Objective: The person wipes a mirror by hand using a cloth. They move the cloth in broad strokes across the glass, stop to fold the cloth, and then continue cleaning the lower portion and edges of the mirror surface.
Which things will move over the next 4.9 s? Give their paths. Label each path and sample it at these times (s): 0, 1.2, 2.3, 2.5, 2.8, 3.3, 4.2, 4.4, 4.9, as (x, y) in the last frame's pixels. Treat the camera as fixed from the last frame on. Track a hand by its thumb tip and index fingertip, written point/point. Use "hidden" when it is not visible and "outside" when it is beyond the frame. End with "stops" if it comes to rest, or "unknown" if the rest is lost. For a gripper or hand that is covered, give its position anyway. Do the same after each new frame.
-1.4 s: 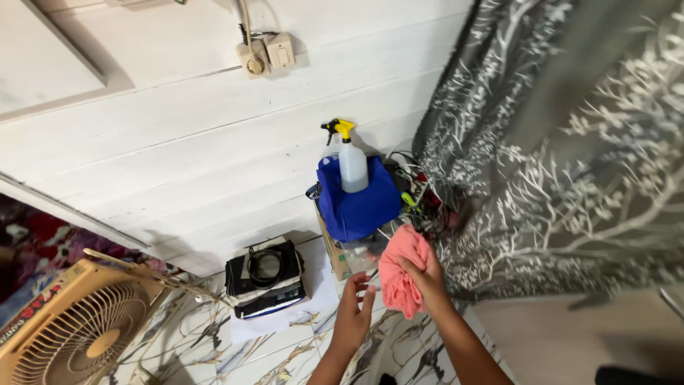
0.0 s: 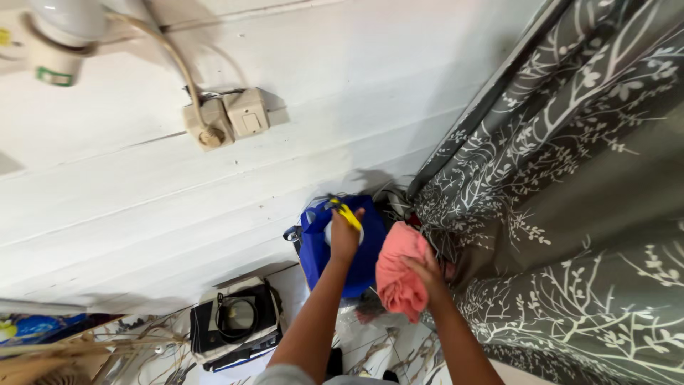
pink cloth: (402, 271) (423, 246) (418, 248) stops
spray bottle with yellow nozzle: (344, 226) (371, 266) (367, 275) (366, 275) (366, 276) (365, 277) (364, 276) (364, 278) (351, 223)
left hand: (360, 212)/(339, 211) (386, 249)/(393, 243) (386, 250)/(393, 246) (384, 251)/(390, 247) (386, 252)/(393, 249) (386, 251)/(391, 246) (382, 253)/(386, 246) (383, 253)/(387, 241) (358, 196)/(329, 187)
right hand: (403, 257)/(407, 234) (428, 226)/(411, 218) (414, 231)/(397, 229) (416, 231)/(397, 227) (416, 229)/(398, 226) (417, 233)/(398, 233) (417, 230)/(398, 230) (419, 227)/(398, 228) (424, 228)/(402, 230)

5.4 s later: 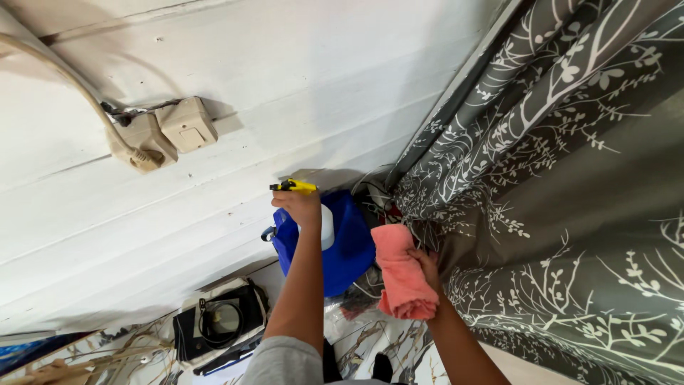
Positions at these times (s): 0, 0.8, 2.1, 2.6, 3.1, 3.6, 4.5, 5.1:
pink cloth: (402, 273) (418, 285) outside outside outside outside outside outside
left hand: (309, 185)/(273, 190) (317, 187)/(274, 192) outside outside outside outside outside outside
right hand: (409, 249)/(391, 250) (429, 260)/(411, 252) outside outside outside outside outside outside

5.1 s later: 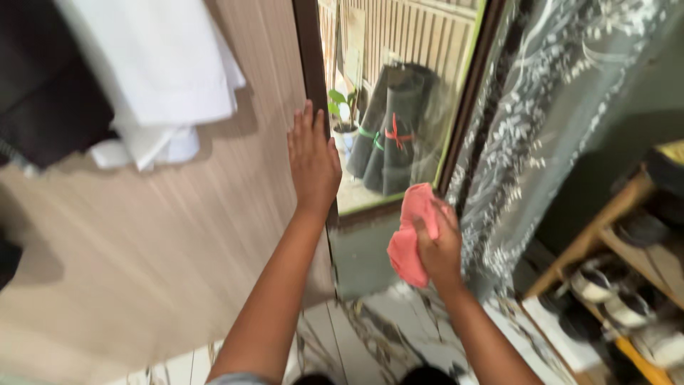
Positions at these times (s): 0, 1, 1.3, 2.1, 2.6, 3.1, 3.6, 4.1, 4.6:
pink cloth: (413, 234) (366, 161) (363, 166) (369, 145) (372, 163) (381, 150) (364, 159) (368, 149) (386, 167)
left hand: (330, 142)/(318, 114) (332, 124)/(332, 100) (337, 122)/(332, 98) (335, 125)/(333, 103) stops
right hand: (418, 218)/(427, 204) (362, 161)/(348, 148) (353, 158)/(339, 151) (352, 149)/(346, 139) (366, 158)/(355, 151) (377, 155)/(377, 137) (359, 156)/(355, 140) (359, 144)/(356, 142) (390, 161)/(392, 142)

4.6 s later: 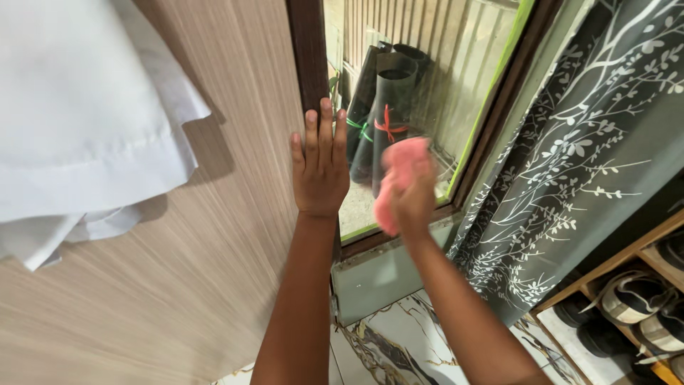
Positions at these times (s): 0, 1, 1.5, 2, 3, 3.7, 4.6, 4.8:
pink cloth: (399, 182) (403, 164) (421, 142) (385, 142) (370, 207) (422, 189) (449, 169) (448, 170)
left hand: (334, 140)/(337, 110) (333, 140)/(338, 108) (331, 142)/(330, 112) (340, 144)/(329, 113) (346, 126)/(350, 90) (348, 141)/(353, 98) stops
right hand: (404, 173)/(407, 152) (403, 162)/(408, 135) (421, 118)/(430, 105) (352, 141)/(356, 118) (372, 208)/(362, 187) (421, 174)/(434, 154) (459, 149)/(471, 141) (454, 154)/(469, 136)

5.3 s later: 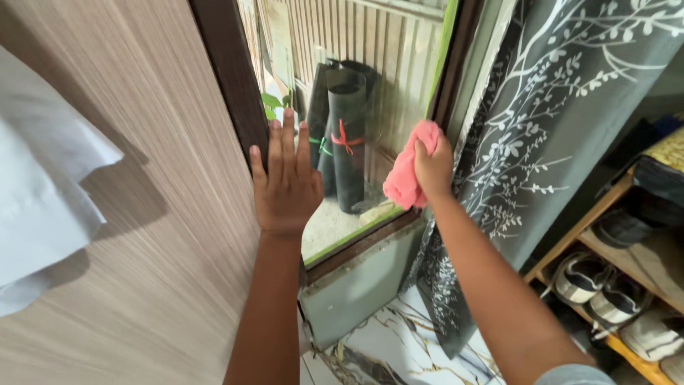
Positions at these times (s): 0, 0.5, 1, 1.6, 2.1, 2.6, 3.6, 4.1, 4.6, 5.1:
pink cloth: (411, 167) (403, 161) (401, 175) (410, 172) (408, 179) (393, 194) (387, 161) (383, 171) (412, 158) (406, 177)
right hand: (420, 144)/(427, 135) (405, 150)/(414, 128) (402, 155)/(411, 141) (418, 149)/(428, 140) (414, 154)/(428, 143) (396, 178)/(407, 167) (384, 154)/(396, 129) (393, 152)/(402, 133) (418, 132)/(429, 121) (412, 152)/(421, 136)

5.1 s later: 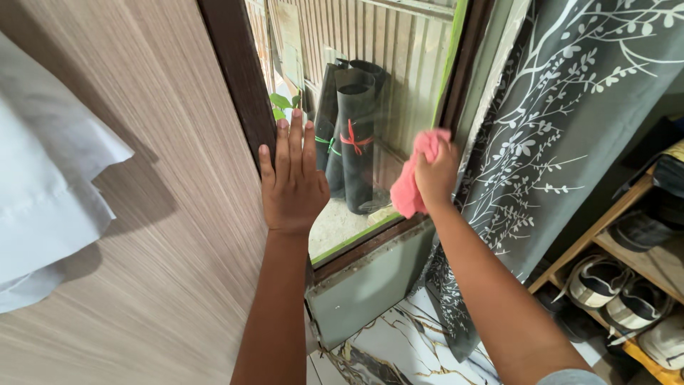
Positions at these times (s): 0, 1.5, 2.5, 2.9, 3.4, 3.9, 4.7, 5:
pink cloth: (417, 174) (349, 208) (336, 240) (351, 232) (389, 208) (402, 203) (372, 222) (371, 305)
left hand: (304, 163)/(304, 120) (287, 171)/(272, 135) (281, 173)/(271, 135) (285, 173)/(272, 135) (288, 174)/(274, 138) (284, 174)/(272, 138) (280, 177)/(269, 138) (333, 274)/(302, 239)
right hand: (423, 149)/(433, 134) (318, 208)/(307, 200) (333, 228)/(325, 214) (355, 215)/(365, 199) (399, 187)/(415, 176) (412, 178)/(426, 169) (376, 206)/(387, 186) (386, 280)/(389, 254)

